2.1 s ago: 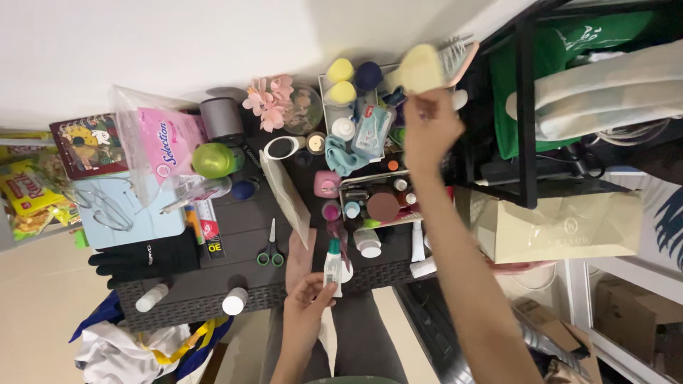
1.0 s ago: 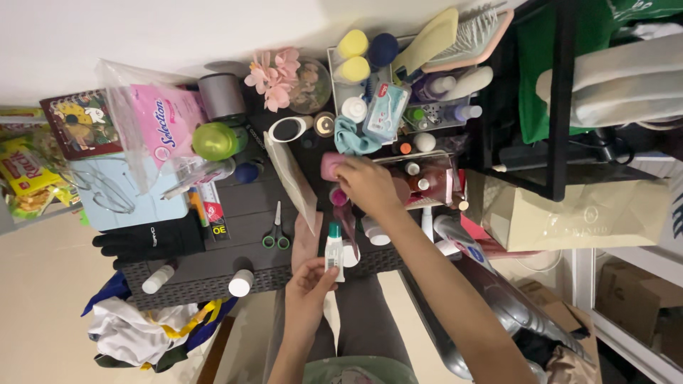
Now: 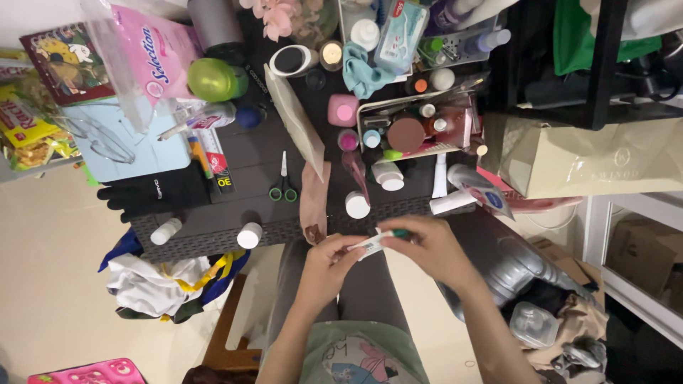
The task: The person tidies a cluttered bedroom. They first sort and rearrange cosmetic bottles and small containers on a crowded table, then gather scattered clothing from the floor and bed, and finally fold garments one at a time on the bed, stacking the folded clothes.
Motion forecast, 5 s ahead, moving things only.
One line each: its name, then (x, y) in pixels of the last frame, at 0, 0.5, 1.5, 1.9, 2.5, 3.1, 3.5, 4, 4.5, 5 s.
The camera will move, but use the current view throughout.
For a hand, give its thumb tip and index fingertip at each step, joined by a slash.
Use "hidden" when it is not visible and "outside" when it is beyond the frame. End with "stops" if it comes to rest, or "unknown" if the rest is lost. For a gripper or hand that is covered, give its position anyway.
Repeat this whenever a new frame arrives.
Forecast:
small white tube with teal cap: (376, 242) (424, 121) (430, 149) (435, 149) (439, 149) (439, 149) (439, 149) hidden hidden hidden
red tube with lime cap: (395, 155) (395, 155) (397, 154) (403, 155) (420, 156) stops
slim white tube: (440, 176) (440, 176) (440, 176) (440, 176) (440, 176) (440, 176) (431, 173) (452, 193) (399, 154) (443, 142)
left hand: (361, 253)/(365, 242) (354, 235)/(353, 222) (415, 185)/(392, 154) (417, 185)/(401, 169) (417, 182)/(424, 174) (377, 224)/(386, 222) (346, 226)/(355, 221) (361, 200)/(369, 194) (341, 211)/(346, 204) (329, 222)/(333, 216)
right hand: (388, 242)/(385, 225) (436, 130)/(439, 115) (450, 151)/(453, 141) (456, 159)/(461, 148) (426, 179)/(437, 155) (437, 195)/(450, 183) (423, 188)/(439, 178) (451, 214)/(454, 205) (404, 155)/(405, 143) (446, 157)/(448, 141)

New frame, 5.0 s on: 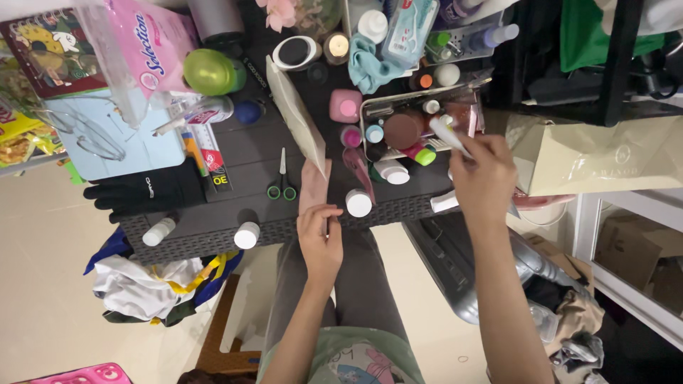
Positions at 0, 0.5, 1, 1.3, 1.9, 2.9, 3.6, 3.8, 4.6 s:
slim white tube: (449, 137) (441, 135) (426, 132) stops
bottle with round white lid: (359, 203) (357, 205) (360, 207) (369, 206) (379, 208) (386, 174) stops
white bottle with red label: (393, 172) (393, 172) (393, 172) (391, 167) (399, 201) (427, 215) (400, 186) stops
pinkish-brown cloth: (314, 187) (314, 187) (314, 187) (314, 187) (314, 187) (314, 187) (314, 187) (313, 196) (335, 337)
left hand: (333, 219)/(337, 213) (364, 220)/(349, 193) (367, 223)/(356, 195) (374, 219)/(364, 193) (384, 220)/(377, 196) (390, 188)/(364, 173) (347, 214)/(320, 208) (321, 226)/(294, 224) outside/(339, 357)
right hand: (455, 151)/(458, 135) (451, 155)/(455, 125) (389, 196)/(400, 172) (383, 184)/(388, 153) (396, 217)/(411, 198) (416, 219)/(427, 204) (395, 191)/(405, 168) (413, 206)/(427, 180) (362, 351)/(343, 321)

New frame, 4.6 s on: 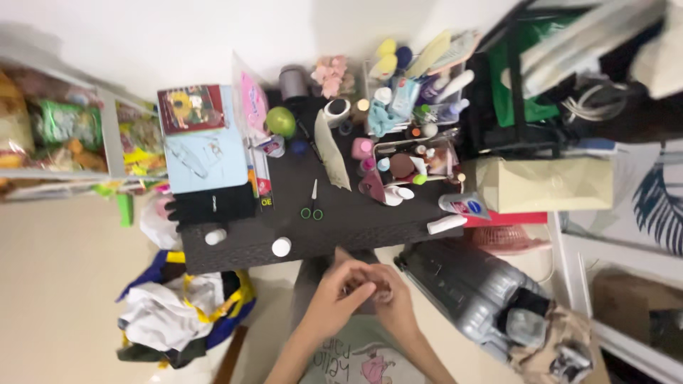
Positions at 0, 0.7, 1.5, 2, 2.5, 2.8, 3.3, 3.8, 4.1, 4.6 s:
pinkish-brown cloth: (361, 279) (479, 170) (451, 139) stops
large Nivea lotion tube: (464, 205) (464, 205) (464, 205) (464, 205) (464, 205) (464, 205) (464, 205) (461, 201) (459, 201) (484, 183)
left hand: (367, 287)/(367, 273) (421, 182)/(426, 167) (430, 159)/(429, 140) (380, 160)/(375, 151) (363, 165)/(356, 160) (373, 149)/(370, 144) (387, 144)/(382, 147) (389, 145)/(382, 142) (392, 143)/(384, 142) (340, 176)/(337, 166)
right hand: (380, 295)/(366, 268) (508, 182)/(501, 164) (469, 160)/(472, 131) (446, 188)/(451, 182) (463, 174)/(463, 162) (451, 176)/(457, 173) (470, 169)/(471, 152) (475, 192)/(484, 184) (468, 199)/(471, 187) (512, 181)/(512, 177)

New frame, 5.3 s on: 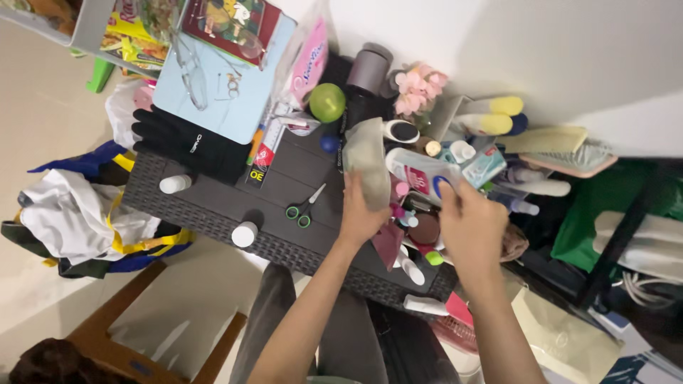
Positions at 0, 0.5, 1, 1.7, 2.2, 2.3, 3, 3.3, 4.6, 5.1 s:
large Nivea lotion tube: (425, 176) (396, 175) (381, 163) stops
cream flat pouch: (366, 163) (349, 154) (355, 153) (352, 162) stops
small white pill bottle: (244, 235) (244, 235) (244, 235) (243, 233) (246, 271) (249, 269) (347, 292) (343, 245) (365, 179) (365, 179)
small frosted bottle: (175, 183) (175, 183) (175, 183) (175, 183) (175, 183) (175, 183) (180, 200) (228, 252) (287, 247) (366, 231)
left hand: (389, 208)/(355, 168) (351, 201)/(347, 160) (348, 199)/(359, 157) (249, 250)/(238, 219) (246, 289)/(261, 262) (235, 292)/(253, 261) (197, 200)/(183, 194) (240, 256)/(233, 244) (296, 259)/(296, 235) (361, 243)/(364, 211)
right hand: (442, 183)/(452, 194) (413, 181)/(420, 177) (389, 168)/(387, 157) (328, 251)/(326, 232) (241, 296)/(235, 255) (237, 290)/(230, 262) (356, 293)/(363, 281) (331, 242)/(354, 242) (339, 231)/(349, 217) (362, 240)/(380, 223)

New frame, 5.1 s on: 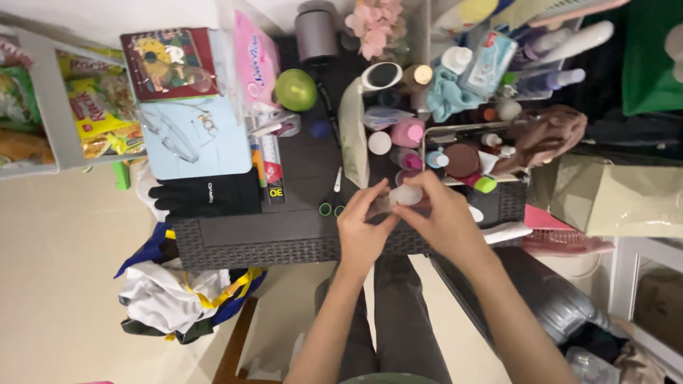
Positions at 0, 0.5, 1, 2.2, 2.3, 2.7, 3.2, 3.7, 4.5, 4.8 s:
small frosted bottle: (398, 197) (387, 138) stops
bottle with dark blue cap: (319, 129) (319, 129) (319, 129) (319, 143) (325, 160) (411, 236) (406, 227) (409, 191) (421, 188) (421, 188)
white Nivea tube with crimped end: (280, 125) (280, 125) (280, 125) (282, 124) (282, 123) (324, 210) (404, 194) (396, 173) stops
short white tube: (506, 231) (506, 231) (506, 231) (506, 231) (506, 231) (506, 231) (506, 231) (506, 231) (497, 230) (496, 191)
left hand: (400, 211)/(386, 178) (340, 204)/(338, 193) (354, 213)/(353, 203) (280, 144)/(264, 115) (278, 142)/(267, 120) (301, 252)/(318, 225) (401, 216)/(413, 199) (392, 195)/(402, 175) (399, 189)/(406, 170) (400, 191)/(409, 170)
right hand: (398, 209)/(408, 183) (387, 148)/(384, 128) (391, 154)/(382, 135) (317, 157)/(308, 143) (322, 178)/(317, 162) (404, 245)/(411, 227) (394, 225)/(401, 214) (388, 193)/(396, 180) (492, 227)/(523, 219) (491, 190)/(516, 185)

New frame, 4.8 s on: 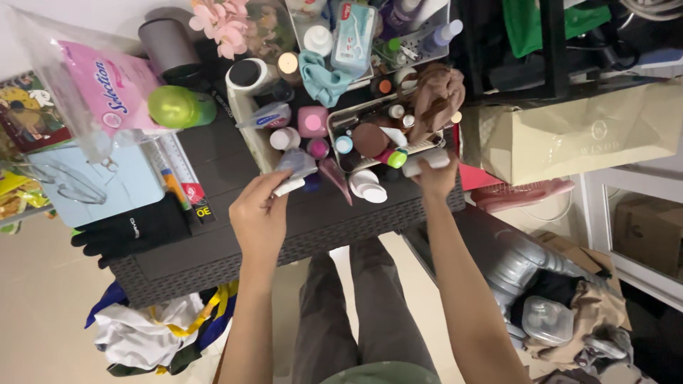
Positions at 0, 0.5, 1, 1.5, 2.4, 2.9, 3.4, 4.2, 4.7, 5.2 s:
green-handled scissors: (251, 207) (251, 207) (251, 207) (251, 207) (325, 210) (338, 200) (338, 200) (338, 200) (338, 200) hidden
left hand: (284, 193)/(285, 171) (285, 195)/(283, 178) (285, 194)/(285, 175) (234, 222)/(213, 208) (334, 226)/(327, 222) (296, 245)/(296, 240) (261, 314)/(262, 308) (282, 350)/(285, 340) outside outside
right hand: (420, 161)/(445, 150) (412, 201)/(440, 180) (316, 211)/(323, 196) (326, 203)/(328, 188) (335, 231)/(329, 219) (352, 227)/(343, 216) (318, 271)/(325, 246) (291, 318)/(286, 308) outside outside

